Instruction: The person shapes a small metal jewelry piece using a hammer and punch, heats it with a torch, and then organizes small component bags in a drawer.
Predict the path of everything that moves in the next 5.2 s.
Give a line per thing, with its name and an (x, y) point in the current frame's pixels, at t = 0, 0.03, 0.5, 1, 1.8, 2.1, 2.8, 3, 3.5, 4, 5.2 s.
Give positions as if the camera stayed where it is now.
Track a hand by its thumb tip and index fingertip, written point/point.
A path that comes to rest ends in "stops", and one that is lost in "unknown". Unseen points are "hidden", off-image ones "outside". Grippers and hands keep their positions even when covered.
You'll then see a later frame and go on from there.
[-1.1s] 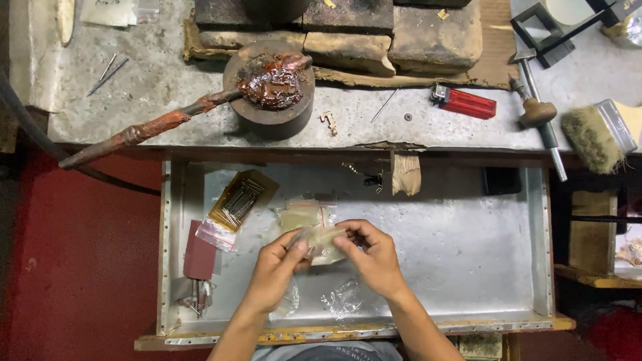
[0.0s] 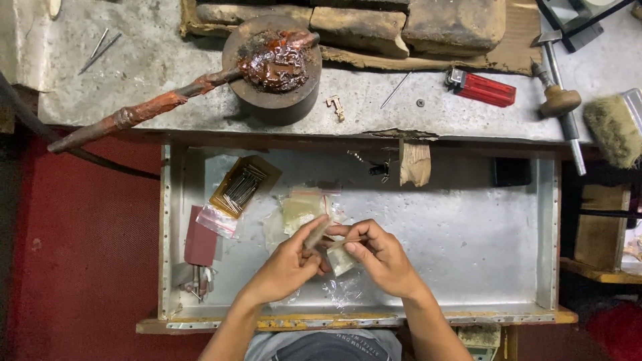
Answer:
bunch of small yellowish component bags: (337, 251) (337, 252) (343, 260) (333, 271) (372, 250) (337, 264) (262, 245) (269, 243) (260, 241) (279, 229) (174, 247)
empty clear plastic bag: (284, 286) (284, 286) (284, 286) (284, 286) (284, 286) (284, 286) (284, 286) (284, 286) (284, 286) (284, 286) (245, 204)
left hand: (322, 262)/(328, 216) (322, 260)/(330, 218) (326, 247)/(335, 233) (325, 279)/(332, 258) (295, 224)/(294, 215) (313, 250)/(315, 241) (258, 245)/(263, 238) (264, 242)/(272, 230) (254, 241)/(256, 226) (280, 235)/(287, 223) (169, 253)/(169, 236)
right hand: (349, 245)/(348, 244) (348, 246)/(347, 245) (355, 258)/(353, 257) (346, 273)/(346, 270) (376, 255)/(385, 230) (345, 270)/(350, 255) (307, 226)/(311, 201) (306, 225)/(310, 208) (313, 229)/(315, 225) (292, 248)/(293, 220) (246, 205)/(243, 192)

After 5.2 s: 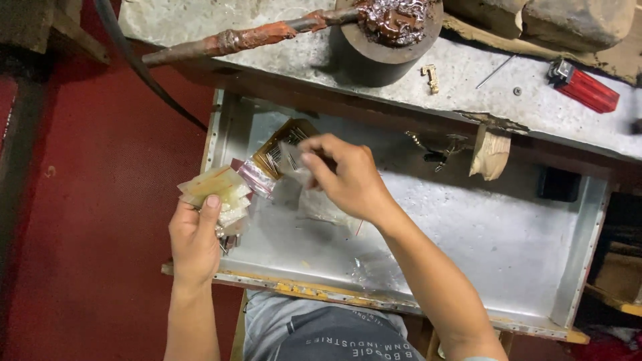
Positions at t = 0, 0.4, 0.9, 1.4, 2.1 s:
bunch of small yellowish component bags: (217, 194) (230, 193) (281, 207) (290, 212) (309, 211)
empty clear plastic bag: (293, 163) (262, 146) stops
larger whitish zip bag with red seal: (329, 209) (337, 199) (308, 223) (308, 223) hidden
tiny clear zip bag with red seal: hidden hidden (371, 206) (383, 198) (368, 190)
left hand: (213, 199)/(212, 182) (226, 196)/(226, 181) (275, 211)/(276, 199) (284, 214)/(288, 201) (309, 213)/(321, 197)
right hand: (304, 163)/(300, 150) (367, 214)/(377, 226) (386, 207)/(387, 201) (402, 208)/(403, 203) (374, 178)/(385, 155)

